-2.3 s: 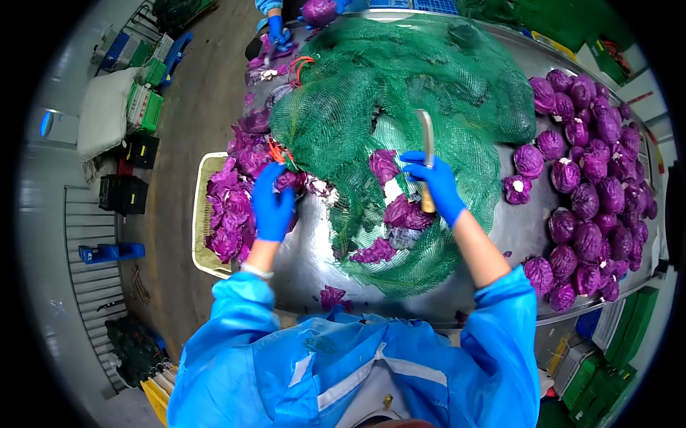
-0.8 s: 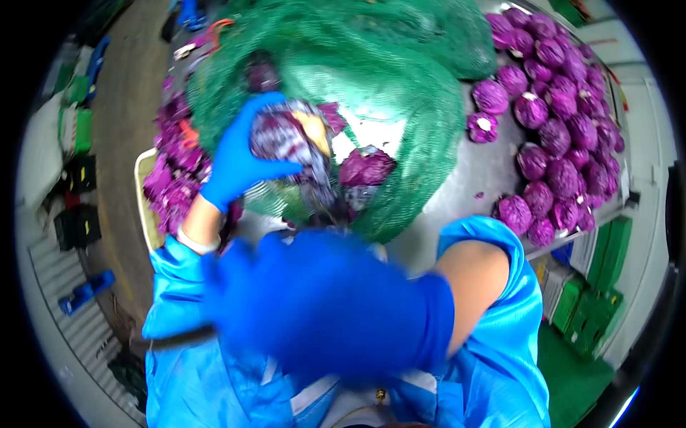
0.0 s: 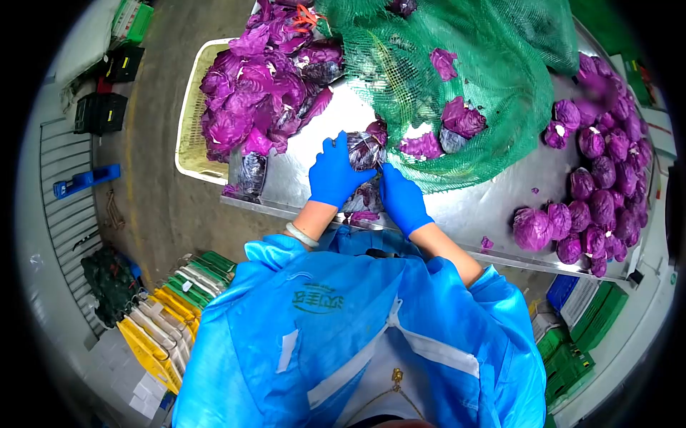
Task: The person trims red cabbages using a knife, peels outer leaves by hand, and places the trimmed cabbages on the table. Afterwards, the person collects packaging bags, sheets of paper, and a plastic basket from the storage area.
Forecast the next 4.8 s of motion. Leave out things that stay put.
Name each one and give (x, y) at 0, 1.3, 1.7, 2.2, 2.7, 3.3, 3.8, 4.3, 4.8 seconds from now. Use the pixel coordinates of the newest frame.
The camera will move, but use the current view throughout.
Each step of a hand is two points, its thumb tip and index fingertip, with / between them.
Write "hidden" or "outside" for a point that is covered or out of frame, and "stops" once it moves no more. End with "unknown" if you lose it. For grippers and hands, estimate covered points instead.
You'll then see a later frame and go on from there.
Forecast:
curved knife with wooden handle: (384, 158) (371, 135) (386, 130) (361, 150) (365, 152) (370, 127) (368, 156) (364, 119) (389, 148)
red cabbage: (361, 152) (355, 166) (367, 159) (345, 168) (356, 162) (354, 161) (348, 162) (359, 146) (362, 166)
left hand: (373, 174)/(341, 132) (358, 187)/(338, 133) (381, 179)/(349, 143) (349, 191)/(333, 141) (369, 186)/(344, 134) (363, 181)/(339, 138) (341, 179)/(330, 133) (374, 167)/(343, 126) (361, 187)/(349, 135)
right hand: (383, 183)/(384, 171) (371, 161)/(376, 146) (385, 149)/(391, 139) (369, 164)/(366, 145) (364, 158)/(366, 141) (373, 139)/(377, 127) (358, 168)/(369, 145) (373, 131)/(373, 120) (374, 155)/(381, 129)

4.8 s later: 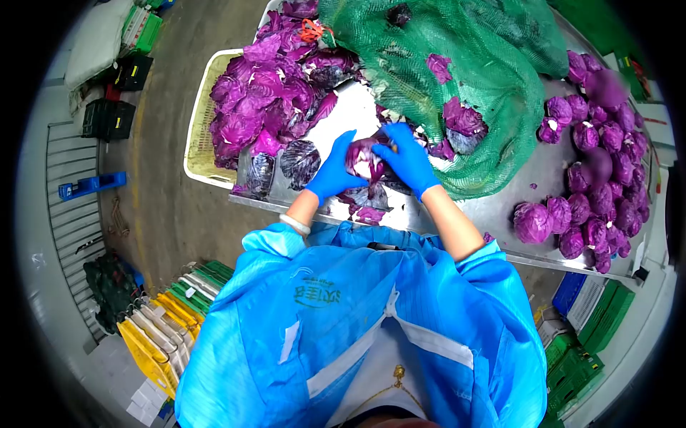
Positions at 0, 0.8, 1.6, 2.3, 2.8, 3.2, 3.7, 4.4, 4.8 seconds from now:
curved knife with wooden handle: (390, 142) (400, 130) (382, 155) (375, 145) (373, 146) (378, 139) hidden hidden (369, 150)
red cabbage: (366, 160) (369, 173) (361, 180) (358, 165) (367, 165) (370, 157) (384, 169) (359, 177) (348, 177)
left hand: (365, 182)/(353, 133) (373, 194)/(361, 151) (328, 149)/(315, 119) (370, 179)/(337, 145) (384, 181)/(351, 143) (386, 173)/(354, 136) (392, 195)/(372, 149) (359, 195)/(325, 153) (369, 214)/(344, 143)
right hand: (377, 149)/(382, 125) (393, 139)/(401, 123) (369, 191)/(374, 160) (386, 164)/(383, 155) (385, 161)/(382, 149) (389, 149)/(388, 145) (401, 149)/(402, 146) (409, 154)/(412, 146) (378, 165)/(372, 145)

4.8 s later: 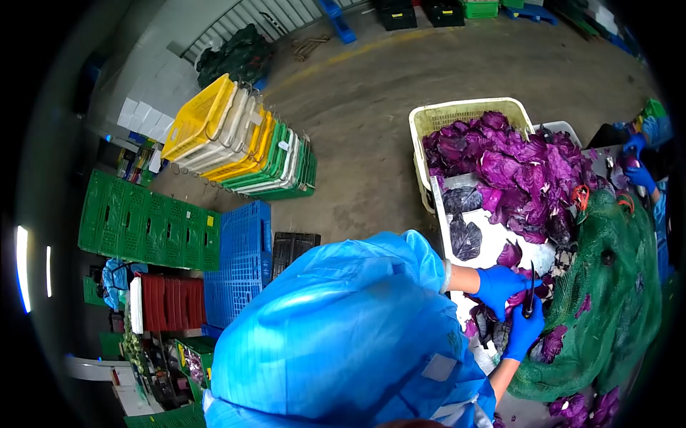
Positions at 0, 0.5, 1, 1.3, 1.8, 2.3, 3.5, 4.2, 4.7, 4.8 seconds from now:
curved knife with wooden handle: (531, 293) (537, 307) (562, 326) (556, 301) (556, 336) (547, 320) (513, 405) hidden hidden outside
red cabbage: (519, 291) (535, 276) (529, 267) (542, 290) (525, 284) (526, 283) (538, 393) hidden hidden hidden
pile of loose cabbage leaves: (536, 296) (536, 296) (536, 296) (536, 296) (536, 296) (536, 296) (525, 307) (489, 217) (498, 144) (498, 144)
left hand: (497, 319)/(540, 278) (532, 281)/(547, 250) (534, 245)/(542, 259) (531, 306)/(551, 287) (530, 286)/(533, 276) (537, 261)/(535, 274) (536, 363)/(541, 354) (499, 271)/(522, 265) (566, 206)/(575, 200) (598, 258)/(607, 258)
right hand: (522, 305)/(533, 293) (528, 299)/(552, 290) (547, 318)/(553, 316) (534, 308)/(556, 295) (550, 326)/(568, 324) (540, 311)/(543, 310) (532, 411)/(530, 398) outside/(576, 427) outside/(569, 420) outside/(572, 416)

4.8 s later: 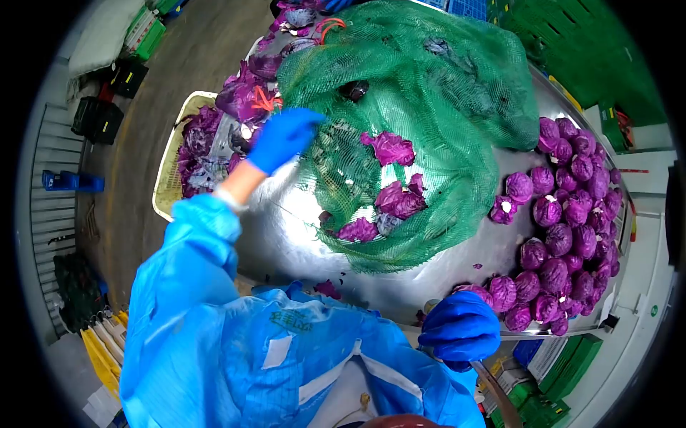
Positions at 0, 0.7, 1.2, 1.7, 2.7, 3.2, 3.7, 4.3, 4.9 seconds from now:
curved knife with wooden handle: (485, 377) (442, 282) (421, 241) (423, 209) (313, 253) (314, 239) (314, 233) (287, 238) (304, 220)
red cabbage: (355, 91) (355, 91) (368, 75) (388, 112) (288, 234) (290, 233) (289, 236) (291, 248) (293, 250)
left hand: (306, 130)/(316, 115) (350, 57)/(338, 47) (380, 87)/(364, 54) (361, 98)/(384, 98) (290, 259)/(269, 218) (292, 255)/(277, 213) (293, 257)/(271, 220) (289, 256)/(277, 228) (295, 267)/(278, 232)
right hand: (445, 367)/(426, 350) (454, 293)/(435, 287) (412, 247)/(397, 242) (402, 216)/(409, 194) (314, 263)/(313, 249) (312, 256)/(313, 247) (316, 251)/(317, 247) (298, 256)/(295, 239) (310, 235)/(315, 223)

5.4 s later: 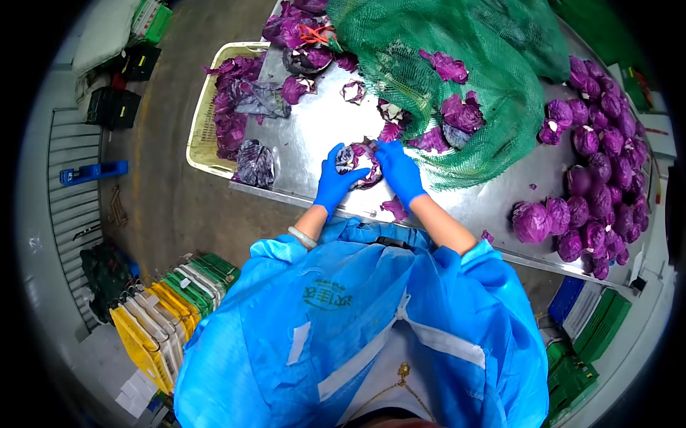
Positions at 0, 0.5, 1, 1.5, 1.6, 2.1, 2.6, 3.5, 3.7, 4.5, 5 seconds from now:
curved knife with wooden handle: (371, 144) (374, 141) (372, 135) (367, 145) (361, 148) (385, 120) (393, 158) (387, 139) (385, 140) (389, 144) (380, 148)
red cabbage: (359, 166) (350, 171) (358, 168) (346, 164) (351, 163) (355, 169) (361, 160) (370, 163) (369, 161) (343, 143) (364, 162)
left hand: (365, 174)/(341, 148) (353, 181)/(333, 149) (369, 182)/(342, 150) (356, 171)/(327, 150) (362, 170)/(336, 146) (356, 178)/(338, 159) (373, 185)/(354, 138) (388, 177)/(357, 140) (385, 181)/(354, 143) (340, 157)/(319, 130) (359, 162)/(343, 154)
right hand: (381, 156)/(380, 145) (380, 151)/(381, 143) (376, 147)/(381, 137) (381, 159)/(379, 148) (375, 163)/(374, 149) (386, 142)/(391, 129) (393, 172)/(393, 159) (393, 153)/(391, 134) (387, 149)/(392, 137) (370, 155)/(392, 124) (376, 175)/(386, 149)

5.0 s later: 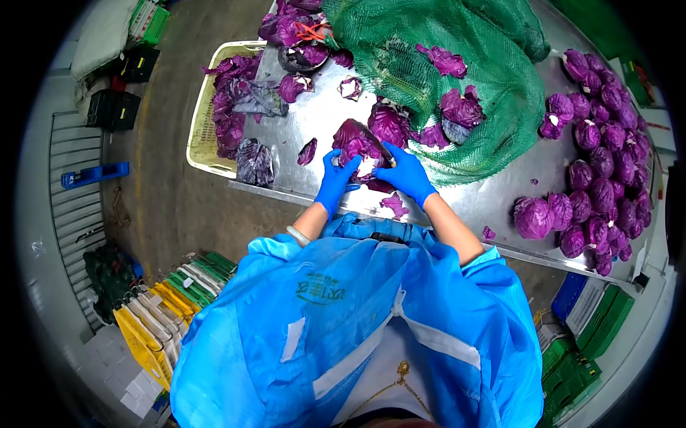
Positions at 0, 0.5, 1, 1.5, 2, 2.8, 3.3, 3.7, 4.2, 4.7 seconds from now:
curved knife with wooden handle: (378, 144) (400, 134) (377, 145) (374, 146) (392, 143) (424, 101) (372, 120) (375, 165) (387, 122) (392, 158)
red cabbage: (362, 158) (360, 162) (351, 158) (352, 149) (334, 139) (339, 145) (351, 141) (349, 148) (363, 139) (366, 157)
left hand: (357, 159)/(341, 151) (353, 157)/(345, 143) (353, 163)/(336, 140) (361, 170)/(342, 127) (327, 140)/(326, 126) (307, 139)/(343, 131) (329, 135)/(360, 128) (332, 144)/(359, 137) (365, 151)/(381, 135) (350, 143)/(362, 138)
right hand: (374, 172)/(385, 145) (397, 155)/(395, 144) (384, 171)/(380, 159) (365, 155)/(377, 127) (402, 149)/(401, 138) (411, 127)/(416, 110) (364, 155)/(381, 130) (369, 179)/(373, 169) (374, 166)/(390, 112) (373, 169)/(391, 136)

